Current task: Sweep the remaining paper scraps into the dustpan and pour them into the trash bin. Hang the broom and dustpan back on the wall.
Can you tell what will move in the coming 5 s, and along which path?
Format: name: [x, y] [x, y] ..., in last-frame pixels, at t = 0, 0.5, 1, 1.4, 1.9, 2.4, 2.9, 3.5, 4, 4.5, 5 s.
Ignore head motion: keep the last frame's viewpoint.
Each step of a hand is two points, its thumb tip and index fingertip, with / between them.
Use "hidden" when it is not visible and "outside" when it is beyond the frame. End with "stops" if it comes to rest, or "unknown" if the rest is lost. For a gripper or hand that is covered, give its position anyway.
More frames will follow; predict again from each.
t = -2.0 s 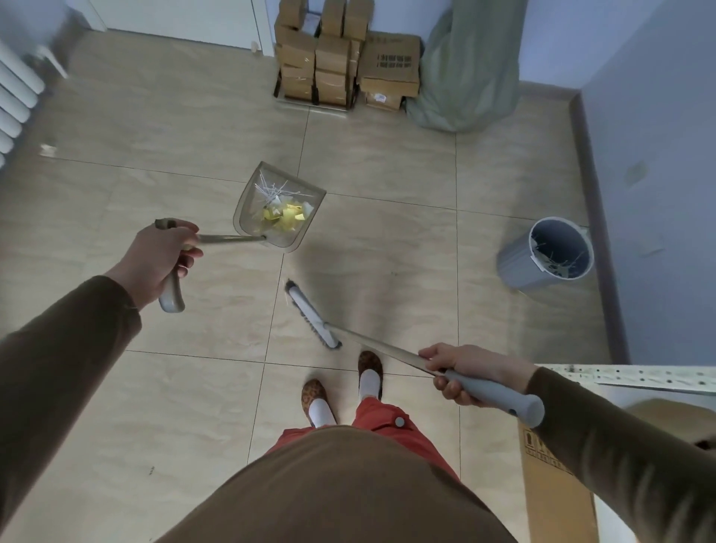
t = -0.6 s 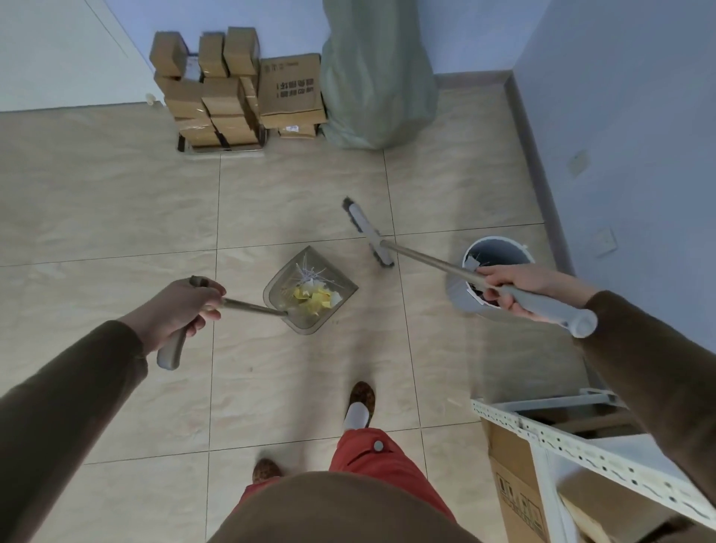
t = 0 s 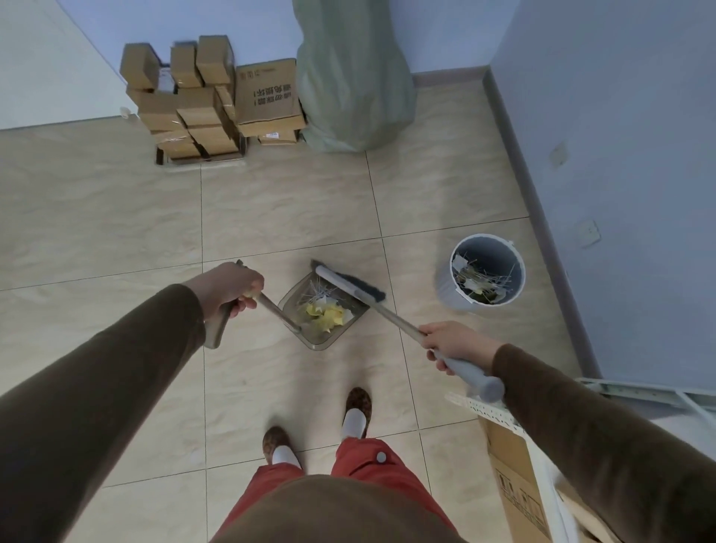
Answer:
long-handled translucent dustpan: [314, 317] [289, 333] [219, 357] [188, 362] [187, 356] [280, 270] [440, 239] [491, 257] [450, 186] [385, 79] outside
broom with gray grip: [394, 319] [406, 337] [347, 313] [285, 344] [323, 375] [383, 418] [419, 449] [413, 454] [394, 401] [451, 202] outside
pile of yellow and white paper scraps: [327, 312] [320, 315] [280, 329] [253, 338] [264, 324] [380, 232] [485, 220] [475, 284] [475, 284] [475, 284] hidden
left hand: [251, 292]/[256, 295] [247, 305]/[245, 309] [165, 323]/[158, 329] [136, 313]/[133, 320] [148, 322]/[144, 318] [203, 318]/[205, 307] [276, 319]/[295, 323] [287, 312]/[318, 313] [267, 252]/[297, 249] outside/[369, 1] outside
right hand: [428, 344]/[414, 338] [446, 379]/[440, 359] [362, 343]/[357, 331] [309, 371]/[307, 371] [351, 422]/[351, 398] [413, 453]/[409, 463] [448, 492]/[445, 496] [439, 497]/[431, 502] [429, 434]/[419, 436] [533, 158]/[507, 175] outside

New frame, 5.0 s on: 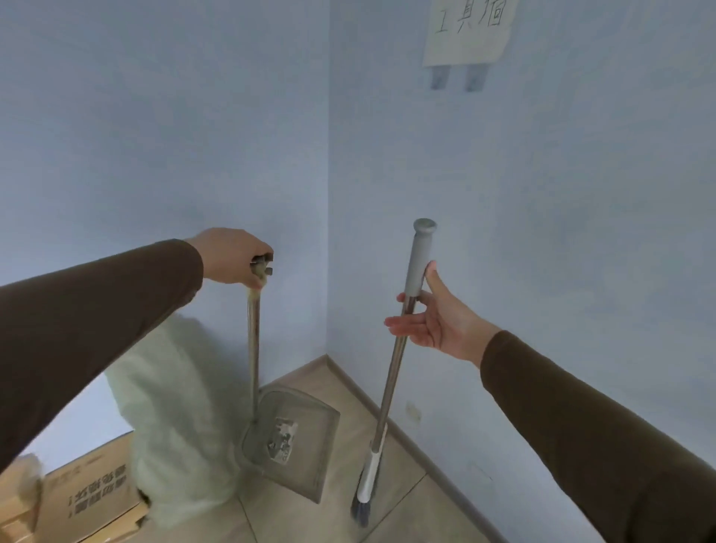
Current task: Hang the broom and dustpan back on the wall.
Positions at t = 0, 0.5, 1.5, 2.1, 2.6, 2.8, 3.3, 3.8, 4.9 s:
long-handled translucent dustpan: [274, 431] [294, 266] [377, 178] [393, 160] [413, 163] [412, 168] [411, 167] [411, 171] [414, 175]
broom with gray grip: [394, 369] [425, 259] [441, 188] [445, 178] [449, 171] [449, 171] [449, 172] [448, 175] [448, 178]
left hand: [261, 282]/[257, 272] [314, 193]/[310, 182] [393, 144]/[394, 140] [419, 99]/[425, 89] [447, 85]/[452, 76] [443, 94]/[448, 85] [442, 96]/[443, 70] [443, 98]/[441, 79] [446, 109]/[440, 74]
right hand: [429, 264]/[397, 302] [431, 191]/[437, 197] [455, 138]/[460, 140] [456, 137]/[463, 149] [456, 138]/[465, 148] [455, 139]/[465, 148] [454, 138]/[464, 147] [455, 139]/[470, 139] [455, 139]/[471, 136]

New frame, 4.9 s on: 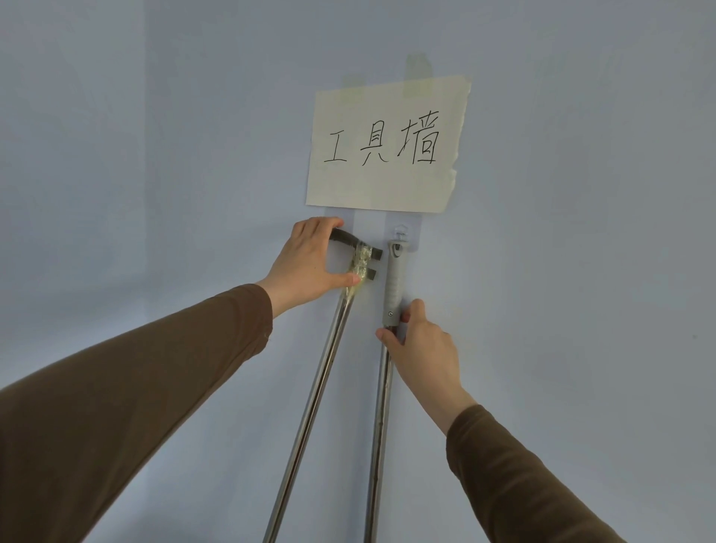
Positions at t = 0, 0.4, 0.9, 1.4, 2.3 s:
long-handled translucent dustpan: [315, 394] [316, 393] [315, 391] [315, 392] [308, 420]
broom with gray grip: [383, 396] [381, 394] [377, 390] [378, 392] [378, 417]
left hand: [360, 275]/[340, 220] [360, 275]/[342, 223] [359, 273]/[343, 225] [358, 277]/[339, 220] [345, 292]/[319, 229]
right hand: [383, 325]/[407, 317] [394, 293]/[408, 302] [391, 290]/[401, 290] [390, 302]/[403, 294] [390, 310]/[410, 299]

